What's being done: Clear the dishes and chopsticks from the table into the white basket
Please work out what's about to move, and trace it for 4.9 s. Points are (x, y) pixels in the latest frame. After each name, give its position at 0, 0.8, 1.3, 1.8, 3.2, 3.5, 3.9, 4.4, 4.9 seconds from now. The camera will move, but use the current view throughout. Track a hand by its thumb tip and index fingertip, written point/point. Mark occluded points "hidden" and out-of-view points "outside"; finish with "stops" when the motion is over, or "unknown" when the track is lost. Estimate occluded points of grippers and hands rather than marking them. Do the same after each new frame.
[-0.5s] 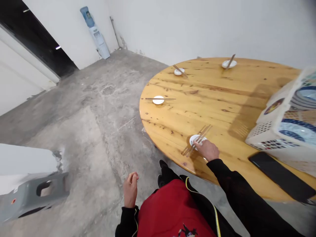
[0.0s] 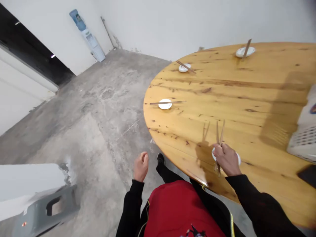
wooden chopsticks: (219, 146) (169, 128) (153, 110) (144, 88) (165, 66) (171, 60) (185, 49) (185, 54) (189, 53)
wooden chopsticks: (167, 103) (169, 102) (160, 111) (148, 90) hidden hidden hidden hidden hidden
wooden chopsticks: (186, 67) (186, 67) (186, 67) (186, 67) (190, 65) (189, 62) (186, 57) hidden hidden
left hand: (146, 155)/(149, 155) (154, 105)/(154, 102) (146, 114)/(147, 117) (136, 96)/(137, 101) (181, 62)/(183, 62) unknown
right hand: (214, 145)/(211, 148) (166, 121)/(166, 126) (150, 103)/(151, 109) (141, 82)/(142, 90) (168, 61)/(162, 69) (175, 55)/(170, 63) (184, 43)/(179, 52) (186, 40)/(180, 51) (193, 47)/(184, 56)

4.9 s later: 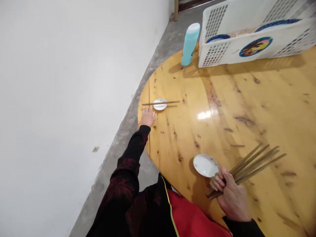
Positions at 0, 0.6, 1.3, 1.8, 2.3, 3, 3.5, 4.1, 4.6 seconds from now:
wooden chopsticks: (244, 171) (206, 151) (234, 151) (234, 149) (287, 193) (291, 211) outside outside outside
wooden chopsticks: (160, 103) (182, 117) (229, 148) hidden hidden hidden hidden hidden hidden
small white dish: (160, 104) (160, 104) (160, 104) (160, 104) (160, 103) (205, 153) (205, 158) stops
small white dish: (205, 165) (205, 165) (205, 165) (205, 165) (205, 165) (205, 165) (204, 160) (202, 157) (202, 159)
right hand: (219, 166)/(225, 180) (194, 145)/(193, 154) (223, 146)/(215, 155) (214, 147)/(209, 155) (256, 176)/(253, 190) (271, 194)/(255, 201) (314, 223)/(281, 219) outside outside

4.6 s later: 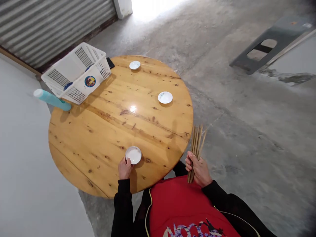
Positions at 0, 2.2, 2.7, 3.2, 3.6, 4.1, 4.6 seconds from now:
wooden chopsticks: (196, 153) (223, 52) (199, 39) (187, 22) (169, 24) (147, 31) (141, 35)
small white dish: (133, 155) (169, 91) (165, 77) (146, 50) (137, 57) (136, 59) (136, 60)
small white dish: (134, 157) (171, 91) (166, 77) (147, 49) hidden hidden hidden
small white dish: (165, 97) (166, 104) (163, 92) (143, 65) hidden hidden hidden
small white dish: (135, 65) (135, 65) (135, 65) (135, 65) (135, 65) (137, 68) (139, 70)
left hand: (127, 158)/(129, 162) (165, 104)/(159, 107) (161, 90)/(157, 95) (144, 64)/(140, 69) (138, 71)/(136, 75) unknown
right hand: (187, 151)/(188, 158) (217, 55)/(220, 62) (195, 42)/(199, 48) (185, 27)/(189, 31) (167, 29)/(171, 31) (147, 34)/(151, 36) (138, 38)/(142, 41)

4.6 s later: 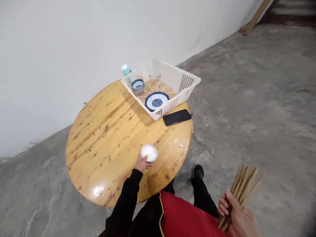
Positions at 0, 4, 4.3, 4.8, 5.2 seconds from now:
wooden chopsticks: (237, 197) (203, 33) (170, 62) (172, 87) (173, 90)
small white dish: (149, 153) (149, 79) stops
right hand: (222, 185)/(224, 194) (199, 47)/(205, 49) (169, 76)/(174, 73) (172, 94)/(172, 93) (172, 95)/(172, 96)

